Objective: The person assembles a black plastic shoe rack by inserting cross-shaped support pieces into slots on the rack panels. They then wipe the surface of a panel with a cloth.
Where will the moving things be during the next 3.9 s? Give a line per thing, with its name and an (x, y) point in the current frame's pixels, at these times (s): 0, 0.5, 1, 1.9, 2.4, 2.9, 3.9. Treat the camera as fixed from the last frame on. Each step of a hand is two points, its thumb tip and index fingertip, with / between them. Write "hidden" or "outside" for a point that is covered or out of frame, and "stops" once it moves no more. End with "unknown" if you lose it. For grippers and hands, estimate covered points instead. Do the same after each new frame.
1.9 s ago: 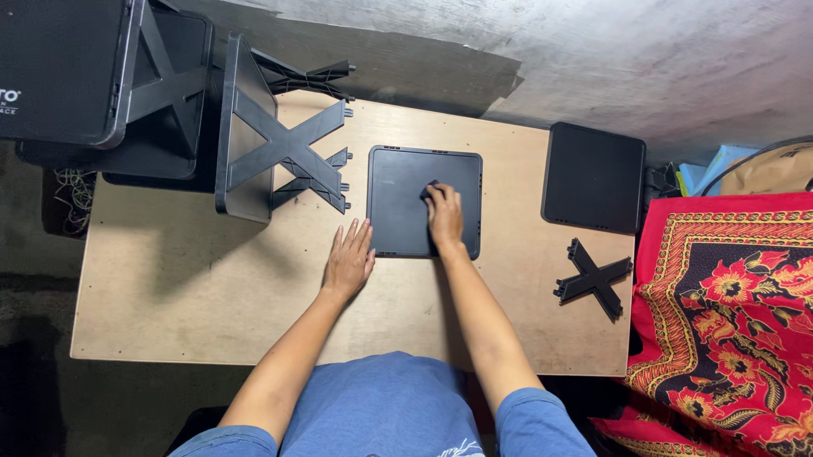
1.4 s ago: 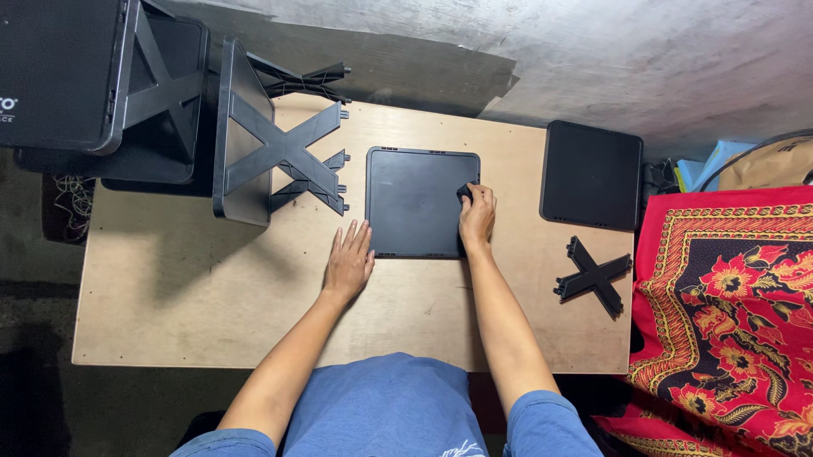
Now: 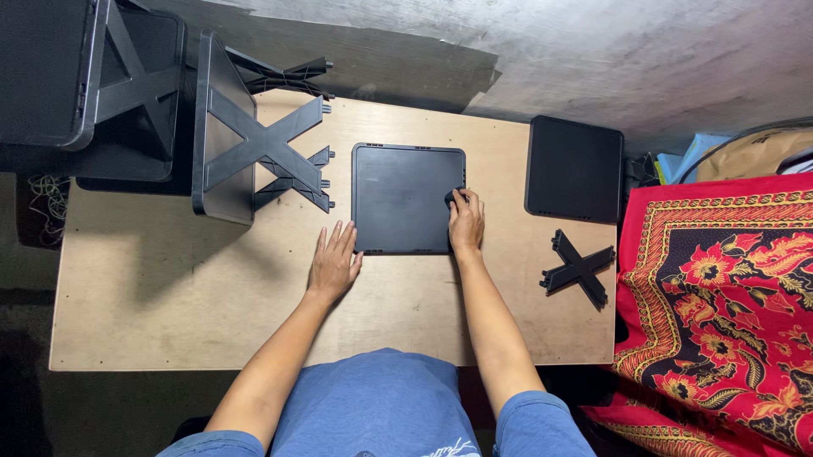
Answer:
small black cloth: (452, 198) (398, 201) (364, 208) (426, 205) (358, 215) (426, 209) (357, 217)
right hand: (451, 204)/(454, 192) (398, 206)/(398, 192) (366, 216)/(364, 202) (428, 208)/(431, 195) (359, 218)/(359, 205) (426, 215)/(427, 204) (360, 221)/(358, 207)

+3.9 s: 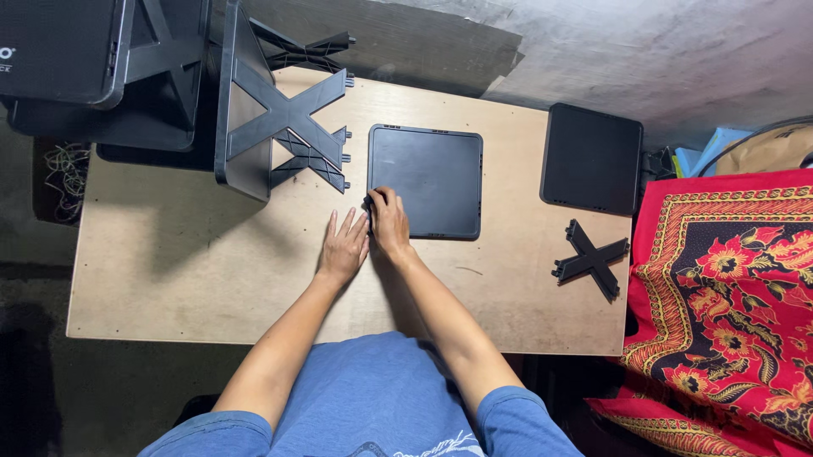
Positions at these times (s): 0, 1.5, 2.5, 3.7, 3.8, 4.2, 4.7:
small black cloth: (370, 202) (378, 208) (471, 209) (434, 225) (452, 225) (466, 224) (366, 220)
left hand: (367, 241)/(367, 221) (372, 189)/(372, 164) (373, 191)/(374, 170) (369, 191)/(368, 170) stops
right hand: (373, 206)/(371, 191) (380, 214)/(381, 199) (470, 216)/(474, 204) (439, 237)/(435, 228) (455, 235)/(451, 228) (469, 235)/(464, 226) (376, 233)/(362, 213)

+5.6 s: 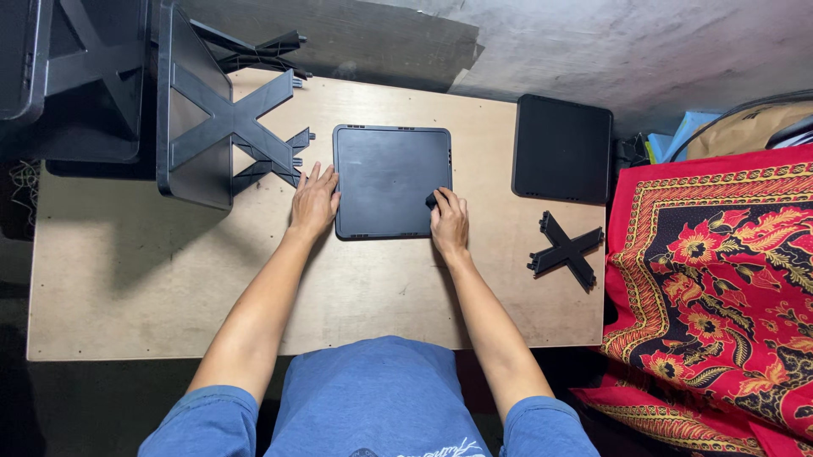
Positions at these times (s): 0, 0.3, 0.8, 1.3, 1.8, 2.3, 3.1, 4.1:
small black cloth: (433, 199) (375, 198) (377, 197) (440, 188) (360, 185) (390, 183) (379, 168) (432, 167)
left hand: (338, 195)/(337, 173) (342, 215)/(334, 191) (344, 229)/(336, 204) stops
right hand: (436, 207)/(435, 190) (381, 206)/(374, 188) (382, 212)/(375, 192) (444, 196)/(443, 182) (369, 195)/(362, 174) (392, 197)/(390, 178) (384, 178)/(382, 159) (431, 177)/(432, 163)

